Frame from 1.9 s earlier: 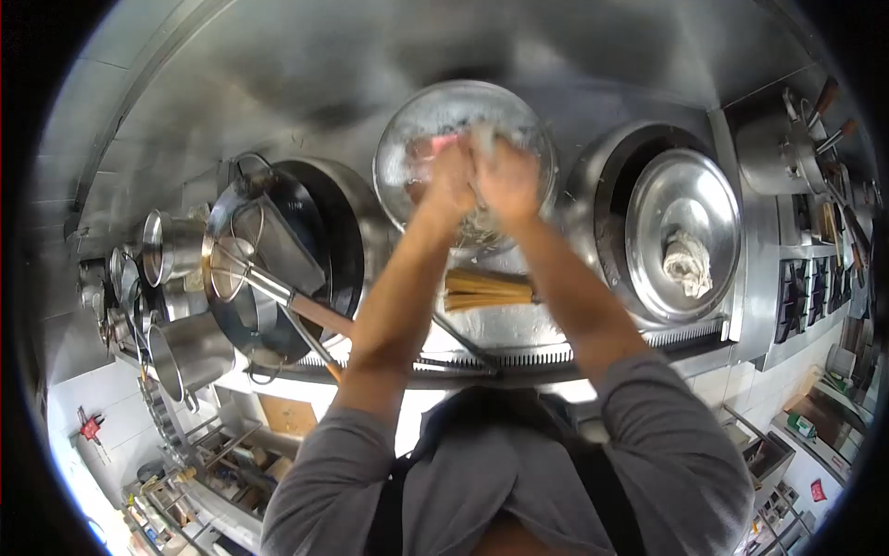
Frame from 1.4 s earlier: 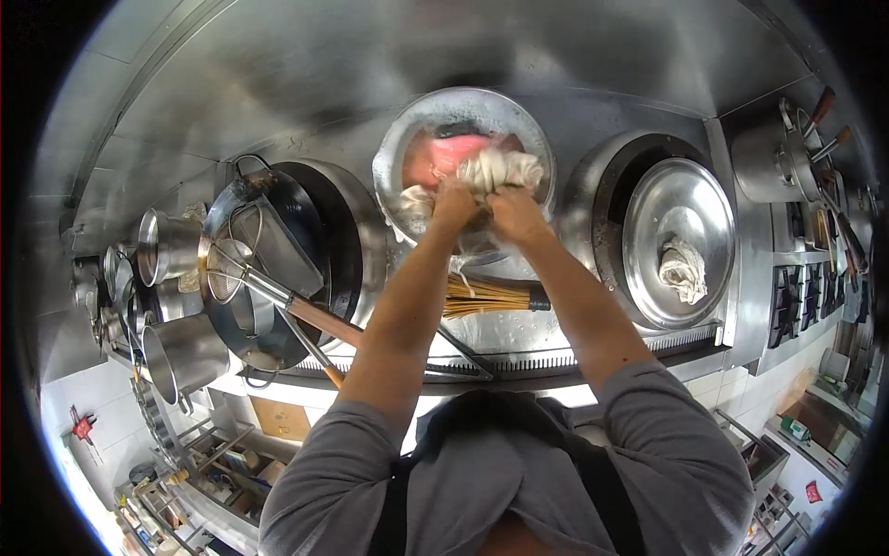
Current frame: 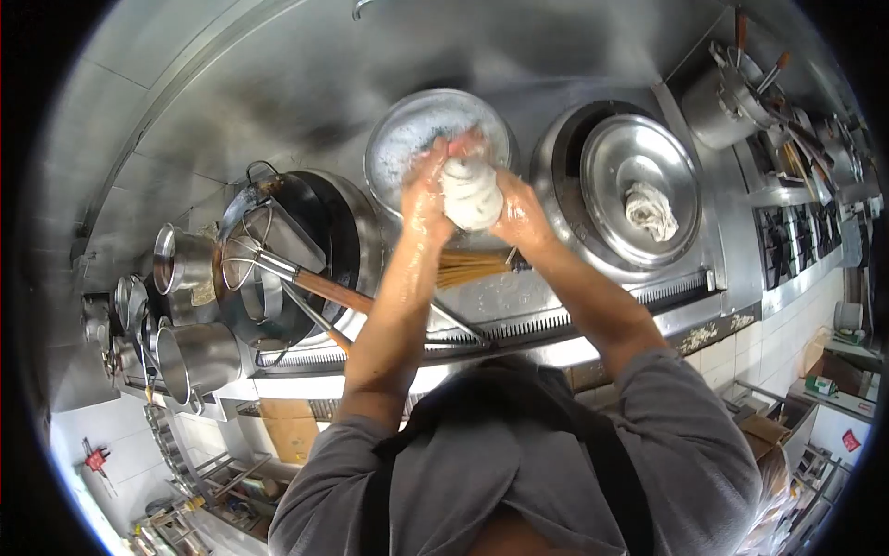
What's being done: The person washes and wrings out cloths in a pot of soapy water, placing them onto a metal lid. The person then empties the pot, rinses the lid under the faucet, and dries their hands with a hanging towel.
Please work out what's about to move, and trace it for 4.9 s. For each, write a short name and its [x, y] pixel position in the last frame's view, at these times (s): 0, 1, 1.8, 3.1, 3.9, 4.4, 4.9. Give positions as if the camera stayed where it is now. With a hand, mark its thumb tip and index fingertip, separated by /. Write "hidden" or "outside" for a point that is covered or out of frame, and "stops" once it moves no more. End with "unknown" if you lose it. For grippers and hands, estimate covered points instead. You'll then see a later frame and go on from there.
white cloth: [471, 195] hidden [666, 189] stops
pink cloth: [463, 143] [463, 143] [466, 152] [445, 135] [426, 152] [430, 181] [442, 155]
left hand: [426, 140]/[459, 140] [541, 268]/[568, 233] [465, 176]/[456, 150] [457, 167]/[446, 143] [423, 155]/[424, 148] [430, 164]/[432, 160] [455, 160]/[449, 151]
right hand: [468, 205]/[477, 164] [538, 269]/[547, 246] [621, 265]/[620, 258] [447, 105]/[455, 104] [441, 130]/[446, 113] [450, 167]/[452, 164] [460, 149]/[455, 152]

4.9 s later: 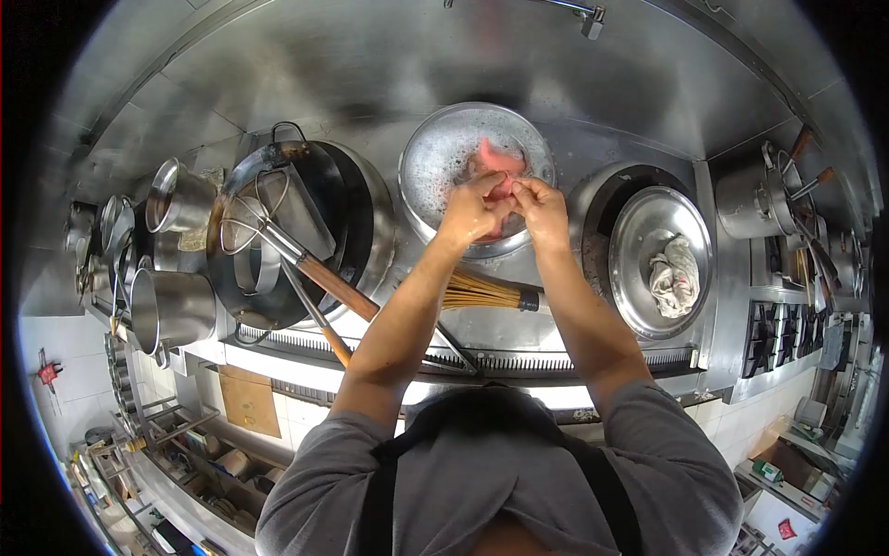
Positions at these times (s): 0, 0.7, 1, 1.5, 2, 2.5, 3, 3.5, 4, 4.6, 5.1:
pink cloth: [504, 190] [501, 174] [481, 173] [488, 170] [479, 189] [519, 238] [527, 289] [574, 310] [651, 265] stops
left hand: [508, 195]/[504, 182] [402, 144]/[403, 145] [467, 170]/[466, 166] [491, 165]/[490, 156] [464, 170]/[485, 168] [529, 214]/[532, 206] [548, 308]/[544, 275] [577, 313]/[597, 295] [501, 202]/[496, 173] [478, 177]/[469, 176] [478, 210]/[473, 200]
right hand: [515, 183]/[508, 183] [615, 148]/[608, 147] [519, 172]/[520, 172] [473, 189]/[477, 180] [501, 202]/[504, 167] [516, 248]/[521, 224] [540, 294]/[539, 282] [568, 324]/[573, 309] [662, 318]/[676, 304] [584, 257]/[584, 243] [560, 321]/[560, 309]

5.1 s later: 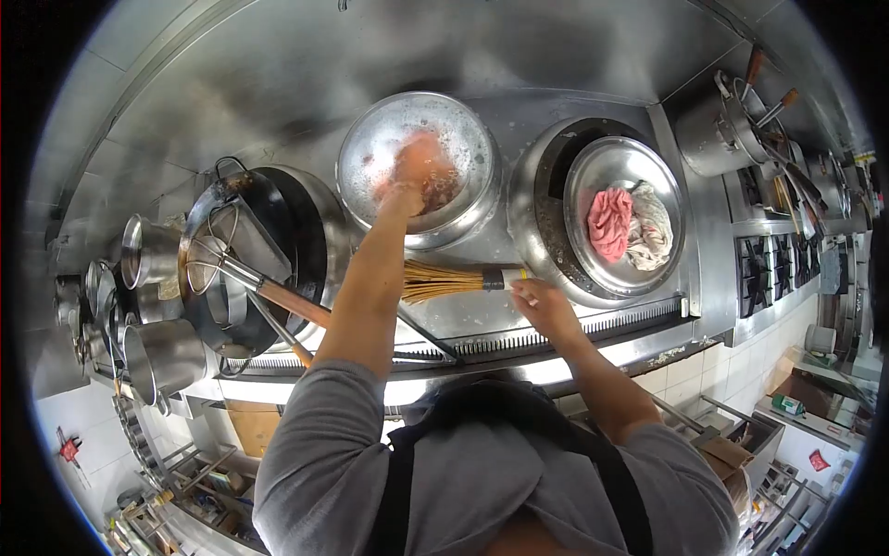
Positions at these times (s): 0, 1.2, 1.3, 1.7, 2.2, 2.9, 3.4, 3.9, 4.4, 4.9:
dark red cloth: [417, 189] [455, 193] [456, 191] [458, 207] [445, 204] [434, 161] [407, 154] [424, 166] [377, 142] [427, 160]
left hand: [422, 200]/[417, 191] [459, 220]/[456, 201] [458, 217]/[457, 202] [440, 194]/[442, 194] [411, 162]/[405, 176] [350, 159]/[358, 150] [351, 130]/[352, 129] [412, 184]/[408, 173] [325, 120]/[329, 116] [402, 139]/[408, 146]
right hand: [517, 296]/[516, 284] [447, 156]/[455, 168] [445, 156]/[455, 173] [452, 177]/[470, 187] [497, 188]/[509, 182] [452, 108]/[458, 95] [459, 85]/[464, 69] [450, 191]/[449, 176] [421, 135]/[423, 124] [434, 130]/[438, 127]

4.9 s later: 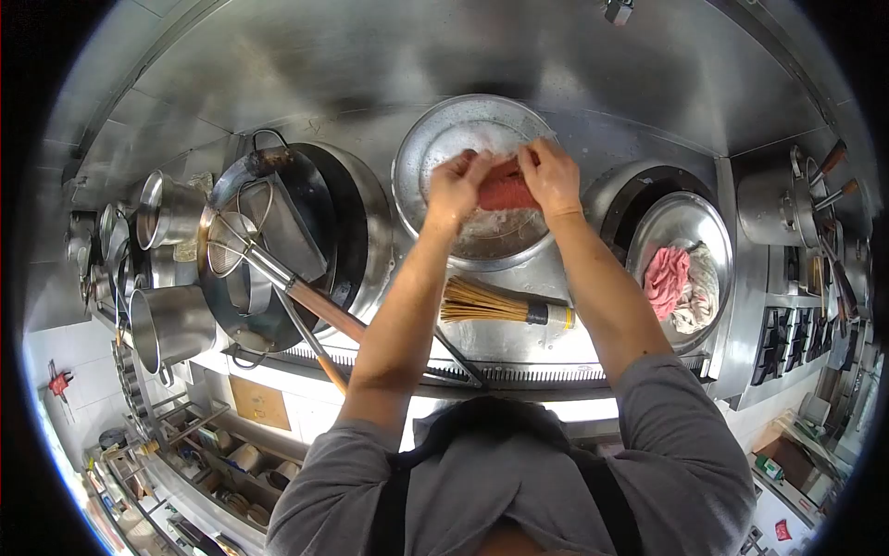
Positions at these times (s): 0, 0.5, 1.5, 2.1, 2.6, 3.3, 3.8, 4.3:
dark red cloth: [506, 186] [500, 186] [502, 180] [507, 202] [508, 319] [542, 347] [538, 321] [599, 335]
left hand: [482, 156]/[486, 163] [486, 202]/[484, 194] [469, 165]/[460, 165] [474, 210]/[491, 203] [495, 265]/[516, 263] [549, 327]/[559, 281] [535, 316]/[527, 301] [589, 334]/[613, 304]
right hand: [520, 153]/[524, 151] [512, 213]/[511, 196] [534, 181]/[538, 171] [516, 214]/[521, 177] [519, 350]/[515, 321] [552, 318]/[554, 311] [542, 312]/[541, 299] [585, 343]/[597, 321]

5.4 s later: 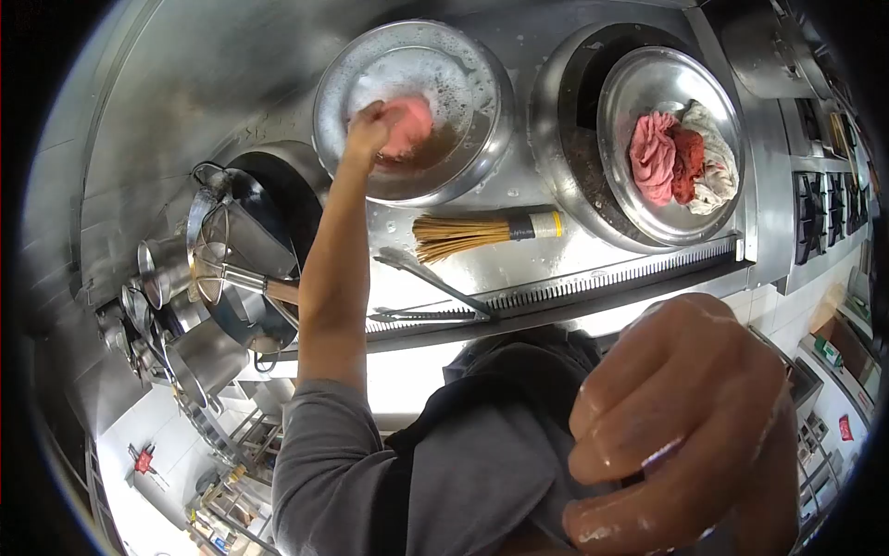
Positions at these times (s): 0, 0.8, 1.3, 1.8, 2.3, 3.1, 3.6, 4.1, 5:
salmon-pink cloth: [404, 128] [386, 114] [423, 115] [402, 125] [365, 110] [396, 137] [251, 164] [434, 164] [418, 188]
left hand: [401, 108]/[397, 103] [351, 41]/[365, 57] [422, 124]/[423, 105] [321, 91]/[333, 93] [250, 85]/[261, 86] [392, 91]/[394, 90] [93, 286]/[92, 294] [381, 137]/[404, 119] [355, 178]/[407, 154]
right hand: [602, 506]/[597, 499] [445, 136]/[442, 112] [415, 67]/[429, 74] [518, 57]/[538, 54] [466, 45]/[478, 31] [482, 172]/[482, 118] [381, 123]/[385, 96] [447, 173]/[438, 127] [421, 209]/[417, 157]

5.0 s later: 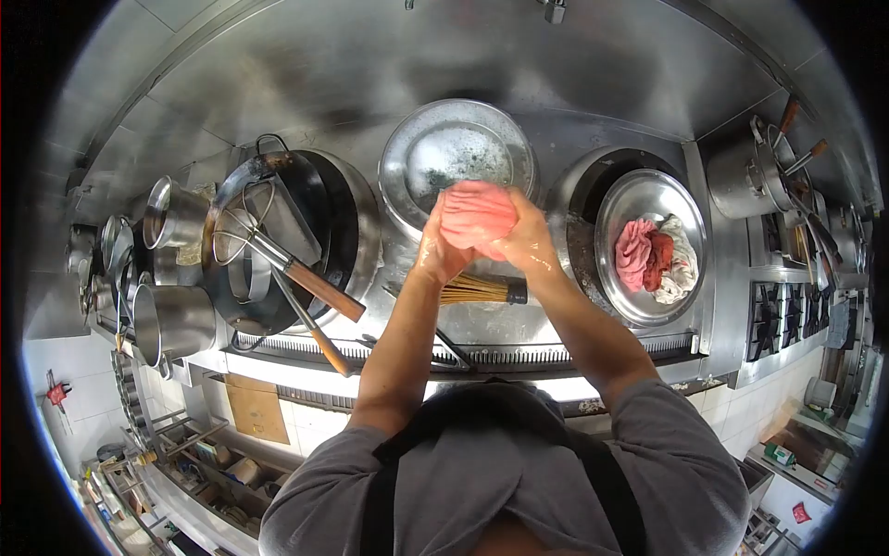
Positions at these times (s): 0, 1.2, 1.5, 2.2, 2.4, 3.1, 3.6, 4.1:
salmon-pink cloth: [478, 218] [480, 228] [483, 241] [497, 262] [508, 267] [562, 270] [644, 238] [644, 238]
left hand: [443, 192]/[479, 192] [475, 216]/[483, 201] [474, 210]/[482, 201] [508, 273]/[511, 256] [510, 279]/[498, 253] [564, 277]/[569, 250] [462, 179]/[454, 158] [467, 195]/[466, 193]
right hand: [482, 229]/[491, 194] [487, 240]/[499, 202] [473, 271]/[472, 257] [506, 248]/[490, 233] [514, 259]/[504, 241] [567, 288]/[573, 271] [655, 297]/[665, 285] [561, 308]/[560, 298]

